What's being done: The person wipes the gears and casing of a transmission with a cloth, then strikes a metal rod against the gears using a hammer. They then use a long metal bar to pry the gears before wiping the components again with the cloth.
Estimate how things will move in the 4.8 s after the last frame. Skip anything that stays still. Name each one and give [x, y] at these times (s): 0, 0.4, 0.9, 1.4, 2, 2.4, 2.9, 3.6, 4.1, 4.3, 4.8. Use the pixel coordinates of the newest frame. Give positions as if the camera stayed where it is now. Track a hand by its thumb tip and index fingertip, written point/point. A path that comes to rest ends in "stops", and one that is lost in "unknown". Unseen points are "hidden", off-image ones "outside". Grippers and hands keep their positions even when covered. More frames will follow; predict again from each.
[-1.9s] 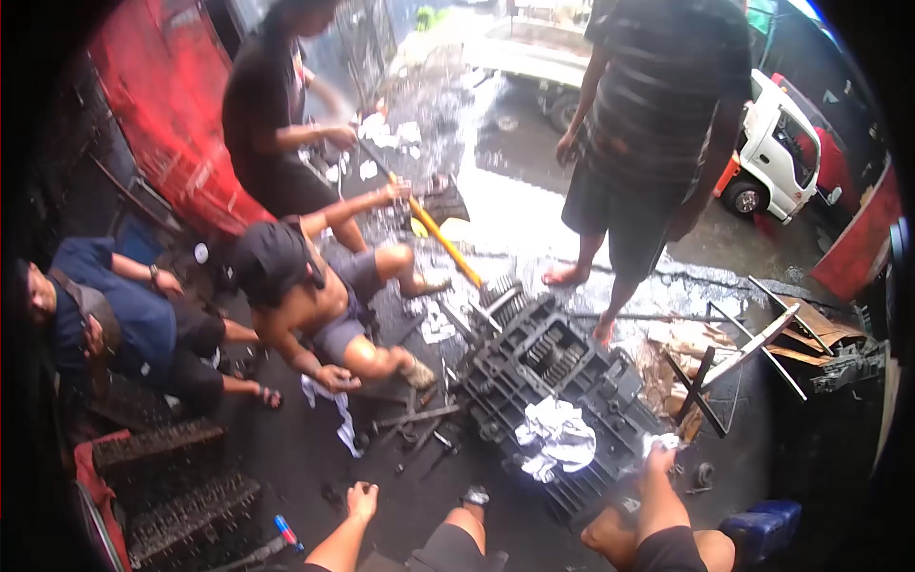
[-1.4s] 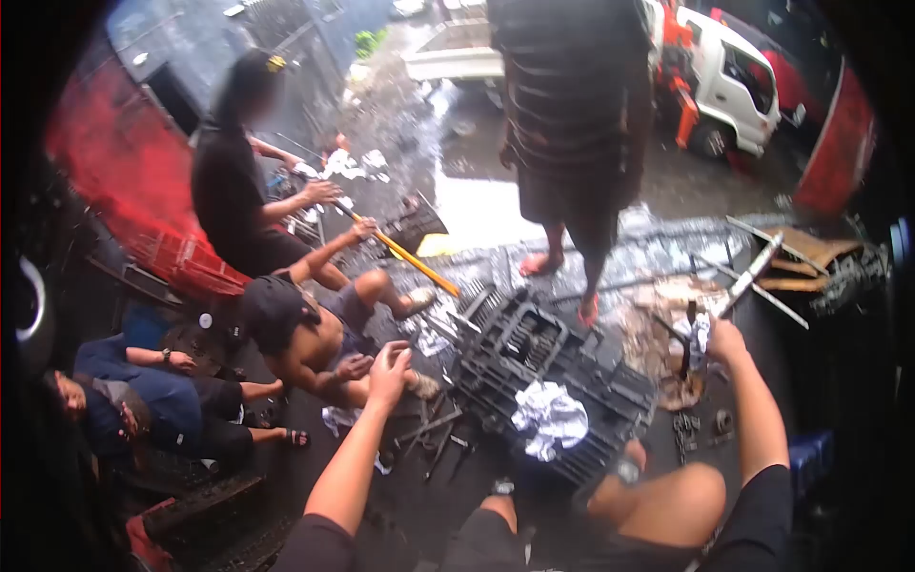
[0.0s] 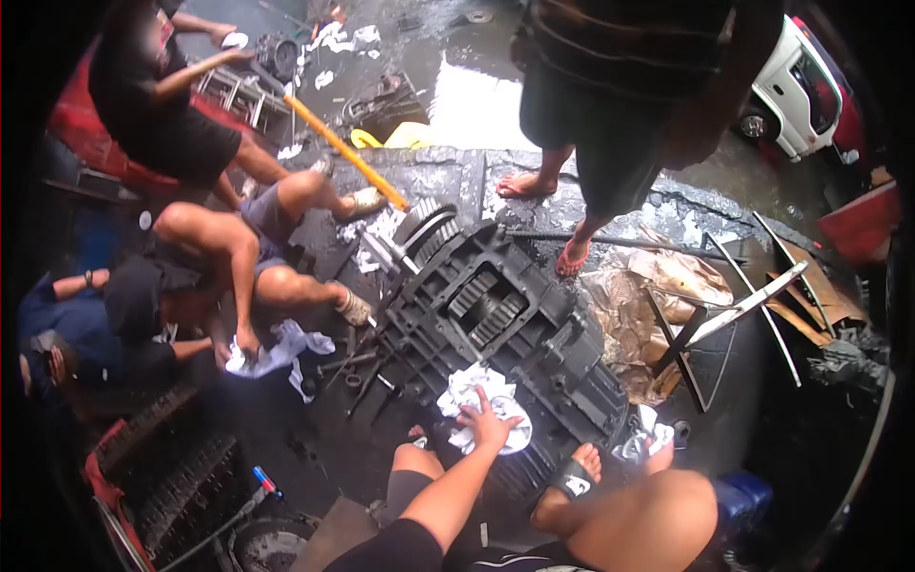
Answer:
small white rag: [645, 435] [607, 382] [544, 302] [540, 327] [540, 328] [538, 328] [536, 327] [535, 323] [551, 339] [558, 338] [569, 351]
left hand: [521, 421]/[475, 391] [519, 420]/[474, 392] [521, 417]/[478, 388] [521, 418]/[480, 390] [504, 412]/[462, 398] [453, 399]/[435, 415] [456, 398]/[436, 413] [443, 404]/[435, 419] stops
right hand: [643, 443]/[651, 434] [665, 441]/[673, 427] [551, 303]/[553, 288] [557, 325]/[551, 307] [554, 325]/[554, 303] [554, 327]/[553, 301] [539, 332]/[547, 304] [541, 320]/[548, 297] [568, 341]/[564, 314] [572, 347]/[575, 319] [577, 362]/[580, 330]

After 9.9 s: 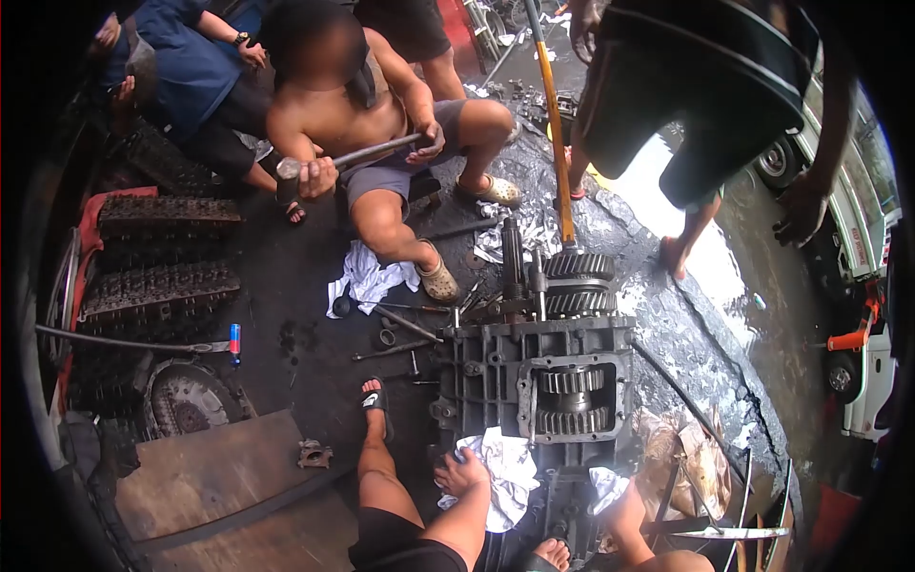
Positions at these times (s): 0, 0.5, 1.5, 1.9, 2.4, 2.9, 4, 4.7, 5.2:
small white rag: [606, 489] [605, 489] [605, 489] [605, 489] [605, 489] [606, 490] [625, 357] stops
right hand: [610, 497]/[631, 479] [611, 498]/[631, 479] [611, 502]/[630, 480] [611, 501]/[630, 481] [612, 502]/[630, 481] [611, 501]/[628, 482] [621, 358]/[632, 353] stops

